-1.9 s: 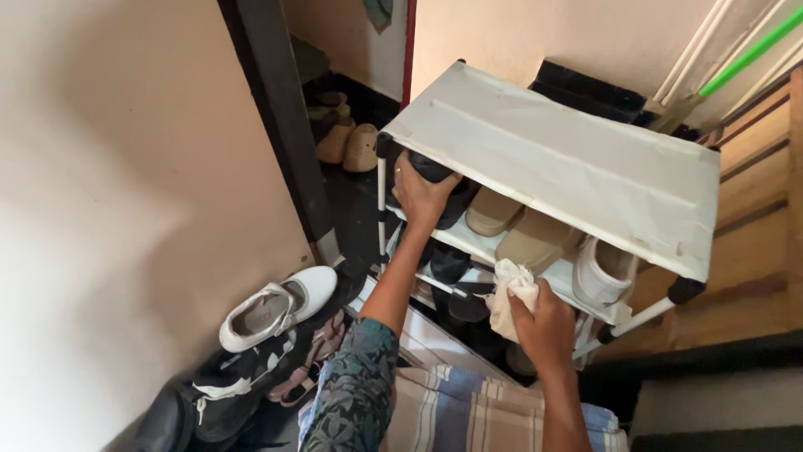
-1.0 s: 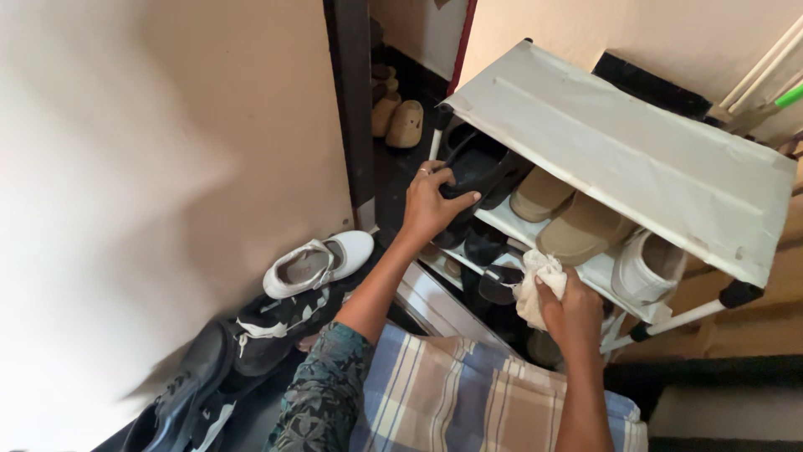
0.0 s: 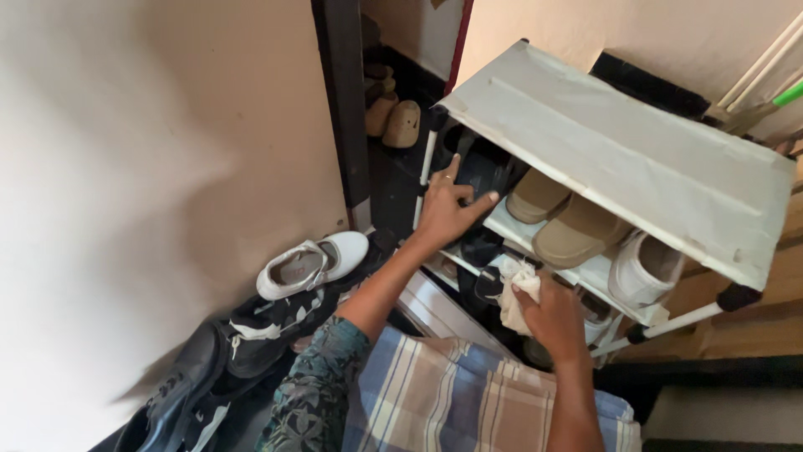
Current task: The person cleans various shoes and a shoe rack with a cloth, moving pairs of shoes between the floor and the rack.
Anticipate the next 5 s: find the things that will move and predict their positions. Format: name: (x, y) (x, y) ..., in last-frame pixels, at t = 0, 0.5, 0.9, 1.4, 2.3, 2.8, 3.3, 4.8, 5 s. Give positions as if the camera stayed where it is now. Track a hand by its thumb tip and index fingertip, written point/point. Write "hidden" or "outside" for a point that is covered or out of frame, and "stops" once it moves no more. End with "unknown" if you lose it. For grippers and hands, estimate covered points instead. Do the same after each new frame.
white cleaning cloth: (517, 290) (514, 292) (514, 291) (520, 293) (505, 298) (515, 284) (469, 259) (447, 299) (468, 288)
black leather loafer: (479, 191) (468, 200) (467, 201) (455, 198) (347, 235) (189, 334) outside hidden hidden
left hand: (490, 201)/(464, 205) (468, 176)/(478, 135) (469, 159)/(480, 144) (442, 162)/(466, 151) (304, 258)/(318, 245) (158, 365)/(174, 348) outside (354, 266)/(353, 258) (452, 217)/(450, 213)
right hand: (516, 286)/(535, 272) (514, 289)/(532, 271) (514, 289)/(530, 272) (521, 291)/(536, 276) (506, 302)/(524, 281) (515, 288)/(528, 266) (458, 265)/(460, 244) (454, 306)/(456, 281) (474, 298)/(481, 271)

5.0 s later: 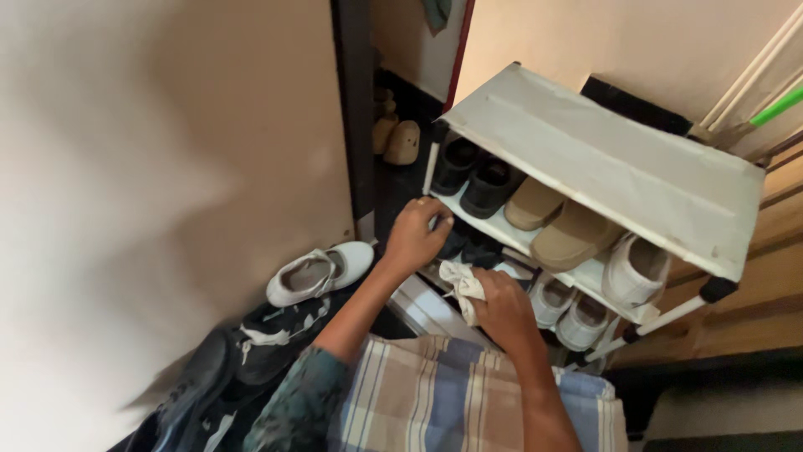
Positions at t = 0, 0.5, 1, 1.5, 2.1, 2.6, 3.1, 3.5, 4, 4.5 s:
white cleaning cloth: (462, 286) (485, 276) (479, 276) (476, 279) (473, 276) (465, 251) (460, 249) (463, 251) (429, 277) (466, 276)
black lace-up shoe: (454, 164) (461, 162) (463, 160) (452, 189) (293, 284) outside outside outside outside outside
left hand: (446, 219)/(444, 214) (462, 193)/(467, 170) (466, 188)/(478, 167) (430, 223)/(441, 201) (268, 347)/(266, 351) outside outside outside (190, 450)/outside (389, 292)/(382, 289)
right hand: (468, 295)/(474, 270) (491, 283)/(498, 261) (487, 285)/(492, 261) (481, 288)/(486, 264) (487, 283)/(486, 265) (471, 256)/(470, 248) (468, 255)/(467, 249) (470, 255)/(468, 248) (440, 281)/(437, 262) (474, 285)/(475, 263)

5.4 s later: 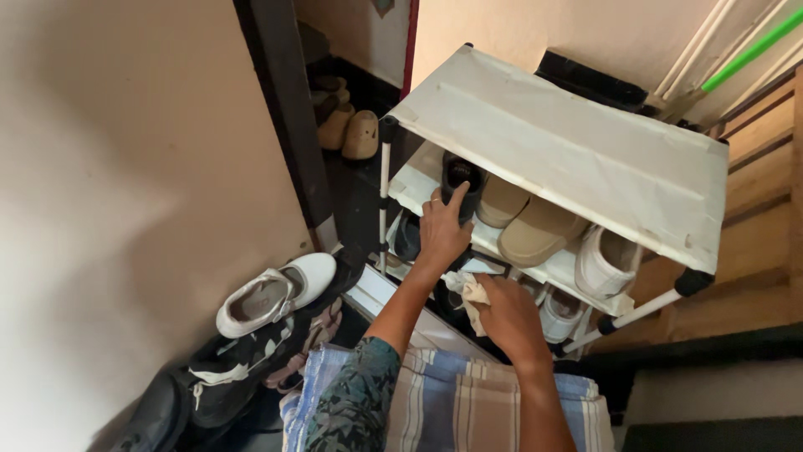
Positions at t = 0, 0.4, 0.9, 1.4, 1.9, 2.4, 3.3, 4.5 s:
white cleaning cloth: (468, 295) (470, 293) (454, 294) (452, 284) (455, 261) (447, 263) (422, 294) hidden
black lace-up shoe: (462, 183) (461, 182) (414, 195) (223, 292) outside outside outside outside
beige slide sandal: (502, 201) (502, 201) (502, 201) (502, 201) hidden hidden hidden (480, 205)
left hand: (470, 225)/(465, 182) (470, 215)/(451, 194) (391, 236)/(372, 223) (212, 367)/(177, 377) outside outside outside (529, 192)/(526, 186)
right hand: (472, 299)/(475, 278) (475, 300)/(475, 275) (461, 296)/(462, 271) (454, 286)/(463, 263) (441, 255)/(445, 255) (433, 257)/(437, 255) (432, 298)/(430, 276) (461, 314)/(456, 306)

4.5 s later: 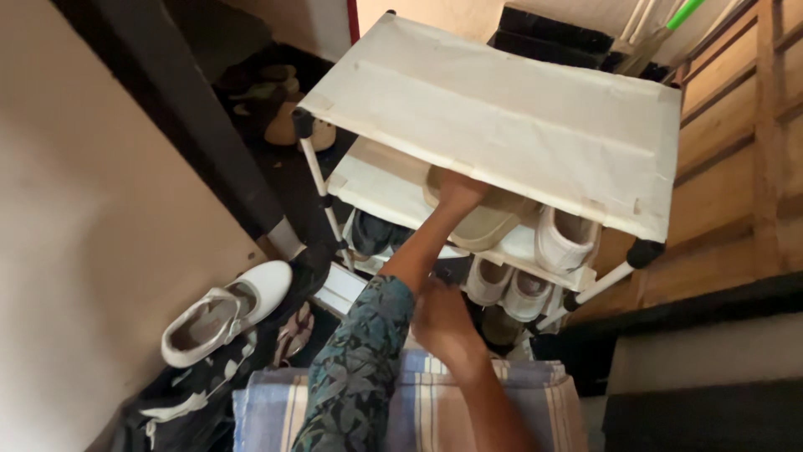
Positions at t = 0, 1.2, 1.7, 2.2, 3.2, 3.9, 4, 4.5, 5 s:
white cleaning cloth: hidden (383, 309) (391, 320) (402, 309) (392, 275) (397, 273) stops
beige slide sandal: (439, 186) (382, 192) (282, 218) outside outside outside stops
beige slide sandal: (489, 220) (445, 228) (346, 271) (165, 403) outside outside outside outside outside
left hand: (487, 167)/(485, 160) (432, 185)/(444, 169) (332, 252)/(339, 217) (185, 377)/(169, 348) outside outside outside outside outside
right hand: (420, 306)/(414, 299) (405, 319)/(387, 295) (407, 327)/(394, 309) (412, 310)/(404, 288) (393, 276)/(393, 260) (396, 274)/(394, 257) (399, 274)/(399, 258) (404, 275)/(404, 258) (405, 275)/(403, 258)

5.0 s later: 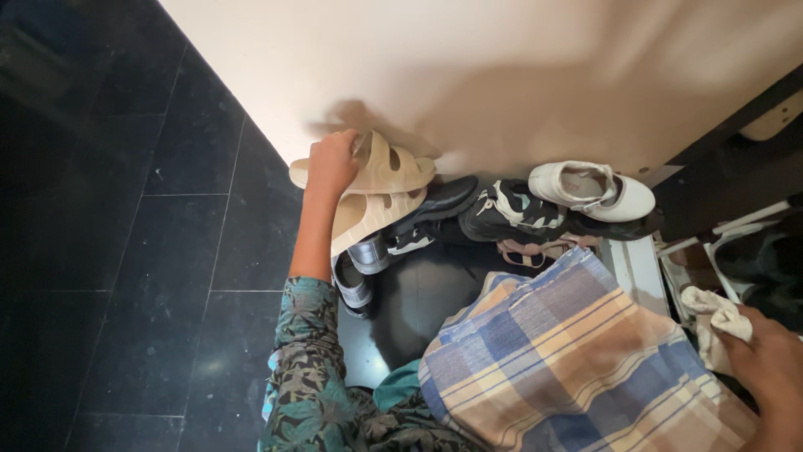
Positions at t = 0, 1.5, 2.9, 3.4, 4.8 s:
white cleaning cloth: (713, 321) (748, 325) hidden (680, 339) (694, 340)
beige slide sandal: (370, 168) (386, 159) hidden hidden (357, 175)
white strap shoe: outside outside outside outside (735, 225)
left hand: (348, 152)/(356, 135) (388, 154)/(382, 160) outside outside (678, 245)/(712, 238)
right hand: (719, 326)/(731, 313) (738, 328)/(742, 317) (688, 343)/(700, 337) (682, 359)/(689, 339) (707, 355)/(714, 331)

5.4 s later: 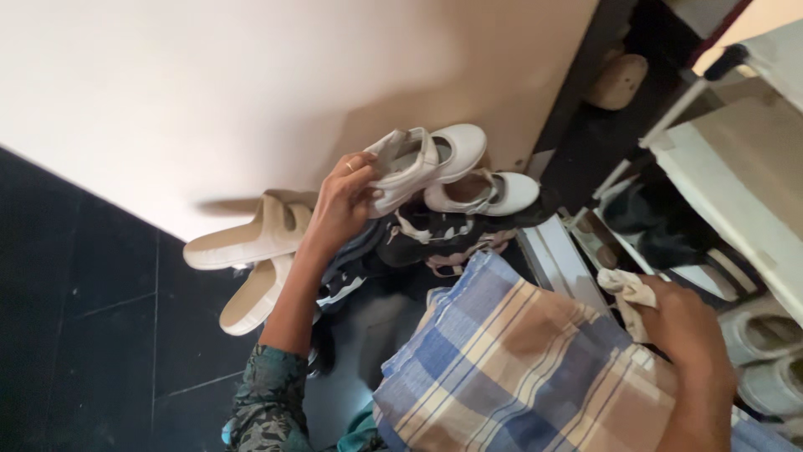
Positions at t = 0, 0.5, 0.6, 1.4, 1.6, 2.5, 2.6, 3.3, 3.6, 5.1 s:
white cleaning cloth: (626, 295) (621, 296) (620, 296) (610, 287) (620, 286) (773, 307) (780, 309) outside outside hidden
white strap shoe: (420, 163) (399, 192) (397, 198) (358, 206) stops
left hand: (371, 194)/(379, 177) (344, 218)/(344, 213) (341, 222)/(344, 214) (421, 208)/(427, 177) (538, 207)/(553, 185) (686, 181)/(688, 155) (691, 179)/(699, 147) (667, 190)/(665, 172) (661, 192)/(657, 177) (659, 186)/(653, 177)
right hand: (638, 304)/(641, 276) (633, 302)/(631, 276) (633, 302)/(630, 276) (635, 300)/(628, 274) (641, 303)/(635, 275) (764, 332)/outside (779, 337)/outside outside outside outside

